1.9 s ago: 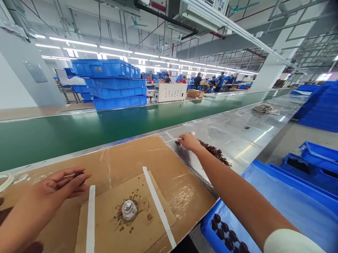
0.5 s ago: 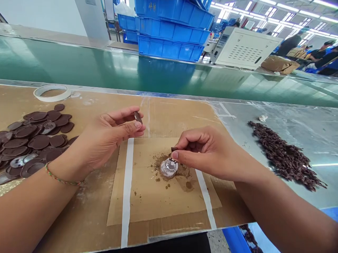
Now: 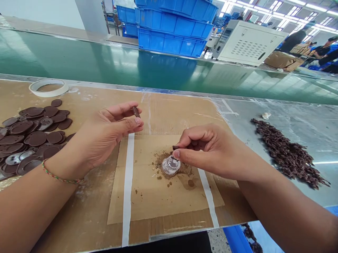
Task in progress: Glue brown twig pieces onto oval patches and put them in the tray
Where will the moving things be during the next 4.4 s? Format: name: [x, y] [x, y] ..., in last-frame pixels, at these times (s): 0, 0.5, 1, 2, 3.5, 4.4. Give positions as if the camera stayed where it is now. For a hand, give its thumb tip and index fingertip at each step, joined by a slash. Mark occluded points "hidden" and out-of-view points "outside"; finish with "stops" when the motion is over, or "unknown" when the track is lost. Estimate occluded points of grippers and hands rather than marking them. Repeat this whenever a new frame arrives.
brown oval patch: [136, 112] [134, 111] [135, 112] [155, 122] [167, 137] [161, 139]
brown twig piece: [175, 153] [178, 152] [177, 155] [198, 127] [174, 137] [170, 130]
left hand: [145, 121]/[143, 105] [142, 119]/[141, 104] [142, 119]/[141, 104] [158, 128]/[155, 108] [174, 144]/[174, 126] [169, 140]/[162, 132]
right hand: [175, 153]/[182, 161] [179, 153]/[186, 159] [179, 157]/[184, 163] [198, 120]/[200, 122] [175, 139]/[181, 139] [168, 131]/[172, 144]

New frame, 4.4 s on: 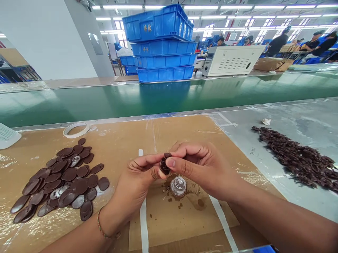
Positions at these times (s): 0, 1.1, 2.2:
left hand: [169, 167]/[165, 159] [166, 166]/[157, 163] [166, 167]/[156, 164]
right hand: [165, 164]/[171, 171] [167, 167]/[171, 180] [168, 171]/[171, 181]

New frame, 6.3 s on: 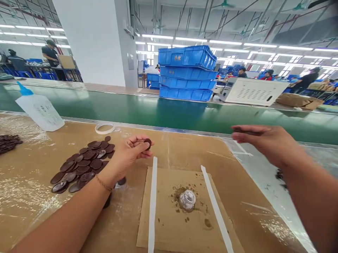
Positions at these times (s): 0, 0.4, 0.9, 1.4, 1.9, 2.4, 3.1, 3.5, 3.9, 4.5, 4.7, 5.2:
brown oval patch: [147, 144] [147, 144] [143, 140] [142, 140] [147, 141] [147, 139] [157, 146] [161, 151] [163, 152] [162, 152] [162, 152] [176, 167]
brown twig piece: [237, 131] [202, 174] [189, 189] [190, 190] [194, 188] [192, 190] [213, 170] [212, 169] [211, 169] [209, 170] [209, 170] [213, 157]
left hand: [152, 142]/[149, 140] [150, 144]/[145, 139] [146, 140]/[147, 140] [148, 141]/[147, 135] [151, 146]/[153, 142] [152, 146]/[152, 137] [163, 151]/[162, 144] [167, 159]/[164, 143] [168, 160]/[162, 148] [169, 159]/[161, 148] [168, 160]/[161, 149] [178, 176]/[177, 159]
right hand: [225, 133]/[226, 129] [203, 174]/[198, 168] [190, 187]/[189, 193] [191, 188]/[190, 195] [193, 187]/[193, 193] [194, 190]/[192, 197] [210, 167]/[209, 167] [211, 167]/[208, 165] [207, 167]/[205, 170] [203, 166]/[210, 170] [202, 166]/[210, 170] [211, 152]/[207, 153]

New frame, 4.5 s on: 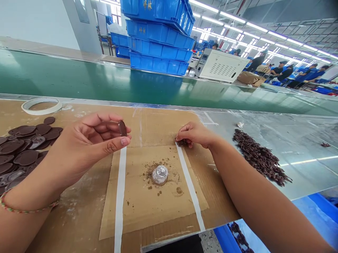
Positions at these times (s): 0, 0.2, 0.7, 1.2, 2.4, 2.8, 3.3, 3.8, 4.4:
brown oval patch: [123, 129] [123, 128] [141, 144] [147, 150] [140, 159] [137, 160] stops
brown twig piece: [182, 142] [182, 142] [184, 126] [158, 141] [146, 151] [144, 152] stops
left hand: [132, 136]/[121, 124] [132, 137]/[122, 124] [144, 155]/[142, 134] [149, 157]/[154, 138] [148, 156]/[143, 151] [149, 156]/[138, 151] [151, 159]/[137, 153] [152, 163]/[137, 152] [148, 157]/[136, 152]
right hand: [176, 139]/[183, 142] [176, 139]/[182, 142] [182, 120]/[179, 122] [157, 145]/[156, 139] [145, 154]/[151, 163] [143, 155]/[149, 167] [143, 155]/[149, 176] [142, 156]/[146, 172] [143, 155]/[147, 170]

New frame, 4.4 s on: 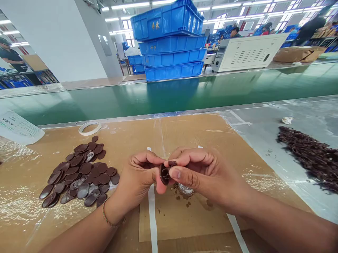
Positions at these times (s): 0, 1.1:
left hand: [173, 171]/[161, 165] [179, 177]/[162, 165]

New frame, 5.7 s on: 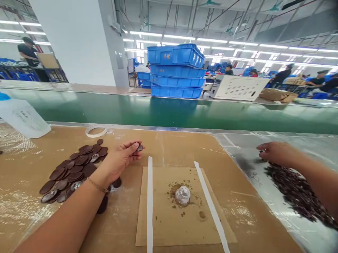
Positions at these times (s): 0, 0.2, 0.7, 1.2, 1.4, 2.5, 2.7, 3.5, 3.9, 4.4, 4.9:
brown oval patch: [138, 147] [141, 145] [145, 145] [149, 150] [147, 148] [141, 146] [142, 147] [143, 145] [146, 146] [164, 160] [175, 170]
brown twig piece: [262, 151] [242, 135] [205, 146] [198, 166] [192, 179] [185, 185] [185, 185] [187, 186] [194, 180] [197, 172] [183, 167]
left hand: [144, 142]/[143, 142] [145, 145]/[144, 145] [150, 144]/[144, 140] [150, 148]/[148, 146] [149, 148]/[146, 145] [145, 146]/[145, 141] [145, 147]/[145, 142] [147, 149]/[149, 142] [150, 151]/[151, 141] [169, 166]/[168, 152] [179, 179]/[178, 162]
right hand: [253, 140]/[257, 145] [239, 135]/[236, 132] [208, 144]/[201, 142] [198, 164]/[197, 160] [191, 179]/[191, 178] [186, 186]/[185, 186] [186, 185]/[186, 186] [190, 186]/[189, 189] [191, 177]/[193, 177] [192, 167]/[193, 165] [182, 167]/[183, 164]

